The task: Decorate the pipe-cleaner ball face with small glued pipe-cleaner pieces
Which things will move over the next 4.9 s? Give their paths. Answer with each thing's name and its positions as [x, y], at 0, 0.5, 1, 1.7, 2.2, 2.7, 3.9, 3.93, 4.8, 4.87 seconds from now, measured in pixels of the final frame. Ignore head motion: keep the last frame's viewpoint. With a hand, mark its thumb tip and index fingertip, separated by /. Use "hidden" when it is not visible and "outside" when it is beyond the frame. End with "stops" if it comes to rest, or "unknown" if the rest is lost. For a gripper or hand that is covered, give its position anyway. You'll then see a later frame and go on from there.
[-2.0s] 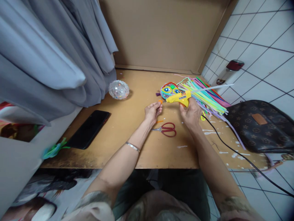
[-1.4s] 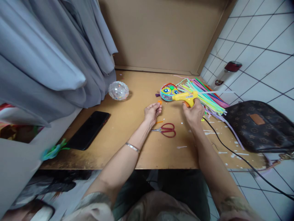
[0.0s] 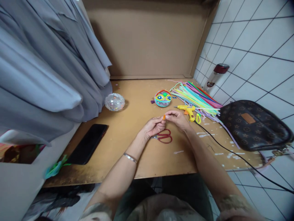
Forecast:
small orange pipe-cleaner piece: [164, 117] [171, 100] [167, 98] [163, 104] stops
left hand: [165, 119]/[164, 118] [159, 102]/[154, 98] [167, 105]/[162, 90] [162, 106]/[159, 95] [163, 104]/[159, 95] stops
right hand: [164, 117]/[165, 115] [171, 101]/[172, 102] [168, 99]/[168, 99] [165, 104]/[165, 104] stops

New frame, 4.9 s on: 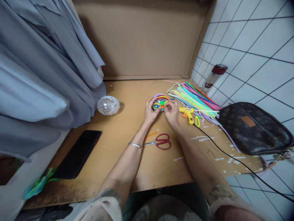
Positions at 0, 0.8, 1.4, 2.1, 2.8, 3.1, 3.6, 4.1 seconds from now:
right hand: [165, 107]/[164, 107] [165, 107]/[164, 107] [165, 108]/[162, 106] [167, 109]/[165, 106] [165, 108]/[162, 107] [165, 108]/[162, 106] [166, 109]/[164, 106] [169, 117]/[167, 116]

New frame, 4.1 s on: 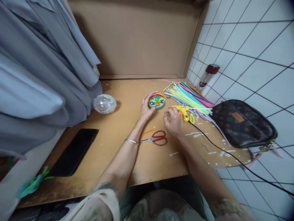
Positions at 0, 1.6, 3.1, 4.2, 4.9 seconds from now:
small orange pipe-cleaner piece: [158, 104] [159, 97] stops
left hand: [156, 106]/[153, 95] [147, 108]/[147, 102] [151, 109]/[148, 97] unknown
right hand: [165, 114]/[163, 113] [165, 114]/[168, 118] [167, 104]/[168, 98] [157, 114]/[158, 120] [156, 114]/[156, 120]

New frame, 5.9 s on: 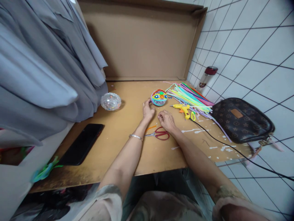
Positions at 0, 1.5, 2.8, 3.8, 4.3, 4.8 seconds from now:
small orange pipe-cleaner piece: [162, 97] [157, 107] stops
right hand: [159, 117]/[157, 118] [167, 101]/[166, 97] [166, 101]/[165, 98] [167, 101]/[168, 98] [162, 103]/[162, 97] [164, 103]/[163, 97]

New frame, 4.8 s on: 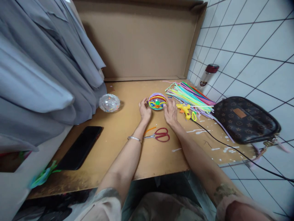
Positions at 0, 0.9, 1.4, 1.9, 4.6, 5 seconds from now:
right hand: [164, 103]/[163, 97] [205, 87]/[202, 88] [201, 93]/[199, 95] [196, 96]/[195, 96] unknown

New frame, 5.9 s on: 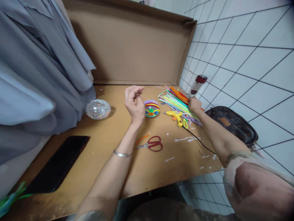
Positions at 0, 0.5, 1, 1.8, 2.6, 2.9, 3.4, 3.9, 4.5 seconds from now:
light green pipe cleaner: hidden hidden hidden hidden hidden hidden [175, 98] [175, 97] [161, 79]
left hand: [137, 97]/[142, 89] [132, 92]/[133, 82] [136, 93]/[137, 84] [136, 93]/[138, 85] [138, 91]/[142, 84] [139, 91]/[143, 84] [135, 90]/[139, 83] [133, 91]/[137, 81] [135, 84]/[138, 79]
right hand: [188, 102]/[187, 102] [188, 104]/[188, 102] [189, 105]/[187, 103] [192, 101]/[190, 101] [183, 103]/[183, 102] [182, 104]/[181, 103] [177, 102]/[176, 103] [176, 101]/[174, 101] [166, 81]/[162, 81]

